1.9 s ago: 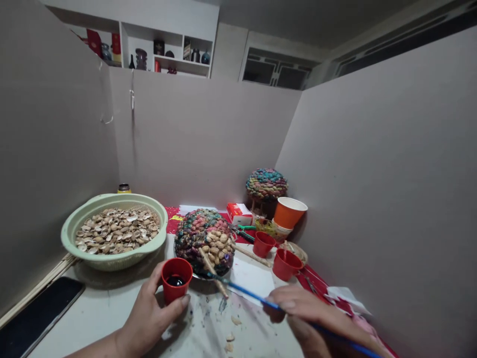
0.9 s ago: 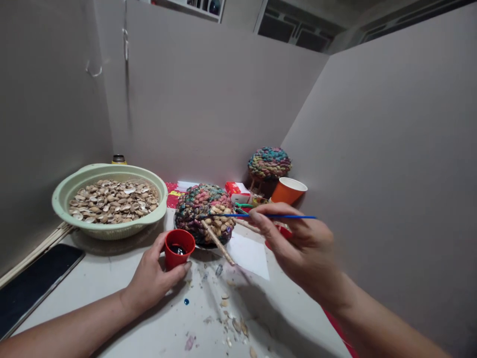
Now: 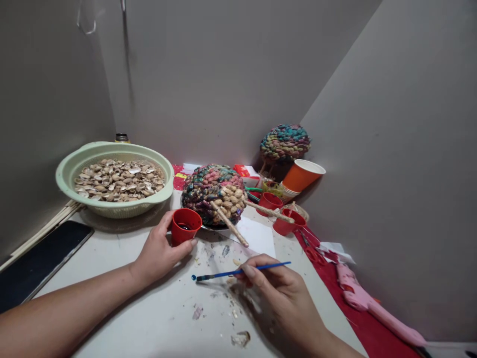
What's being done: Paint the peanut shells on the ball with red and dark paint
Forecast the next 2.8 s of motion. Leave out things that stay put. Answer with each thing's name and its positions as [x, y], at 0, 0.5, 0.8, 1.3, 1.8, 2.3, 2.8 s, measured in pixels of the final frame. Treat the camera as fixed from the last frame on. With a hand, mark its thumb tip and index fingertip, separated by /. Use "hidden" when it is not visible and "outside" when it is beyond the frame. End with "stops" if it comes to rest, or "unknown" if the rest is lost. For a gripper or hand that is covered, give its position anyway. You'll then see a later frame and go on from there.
blue paintbrush: [241, 271] [231, 264] [230, 264] [359, 214] [269, 185] [267, 193] [252, 202]
right hand: [244, 266]/[241, 277] [234, 255]/[235, 263] [235, 257]/[234, 263] [351, 204]/[341, 210] [262, 181]/[257, 191] [260, 195]/[251, 193] [246, 203]/[233, 201]

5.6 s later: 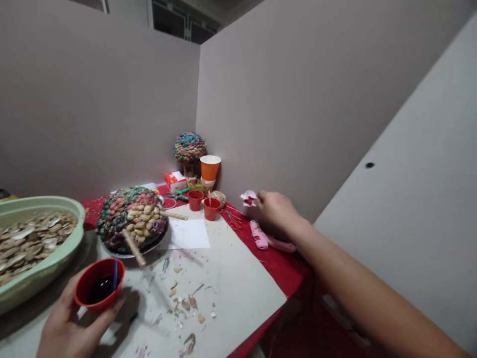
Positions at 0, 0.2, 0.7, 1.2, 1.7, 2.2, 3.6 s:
red cup of dark paint: [101, 286] [99, 286] [90, 279] [90, 276] [95, 275] [92, 276] [91, 276]
blue paintbrush: [116, 275] [114, 274] [100, 256] [100, 249] [116, 241] [104, 240] [105, 239]
crumpled red-stained tissue: [249, 199] [243, 207] [125, 350] [144, 304] [154, 271] [127, 321] [184, 276]
left hand: [117, 295]/[100, 271] [116, 294]/[99, 269] [109, 283]/[89, 263] [108, 278]/[90, 261] [112, 280]/[95, 262] stops
right hand: [250, 205]/[253, 199] [246, 209]/[248, 214] [142, 336]/[146, 341] [156, 294]/[157, 301] [160, 273]/[163, 272] [141, 325]/[139, 332] [194, 272]/[190, 279]

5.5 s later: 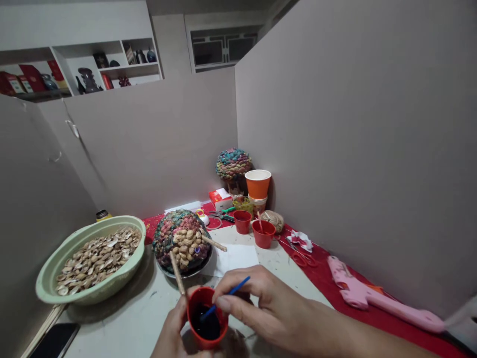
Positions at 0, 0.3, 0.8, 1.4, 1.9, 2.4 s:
red cup of dark paint: [207, 318] [214, 300] [210, 295] [203, 293] [201, 292] [199, 289]
blue paintbrush: [224, 297] [239, 269] [235, 276] [239, 262] [230, 259] [230, 259]
left hand: [220, 348]/[205, 295] [228, 318]/[220, 285] [227, 309]/[215, 282] [216, 313]/[202, 281] [215, 309]/[200, 283] [214, 305]/[207, 294]
right hand: [216, 298]/[210, 313] [233, 258]/[237, 280] [230, 271]/[229, 286] [239, 253]/[236, 268] [235, 241]/[233, 255] [235, 239]/[237, 251]

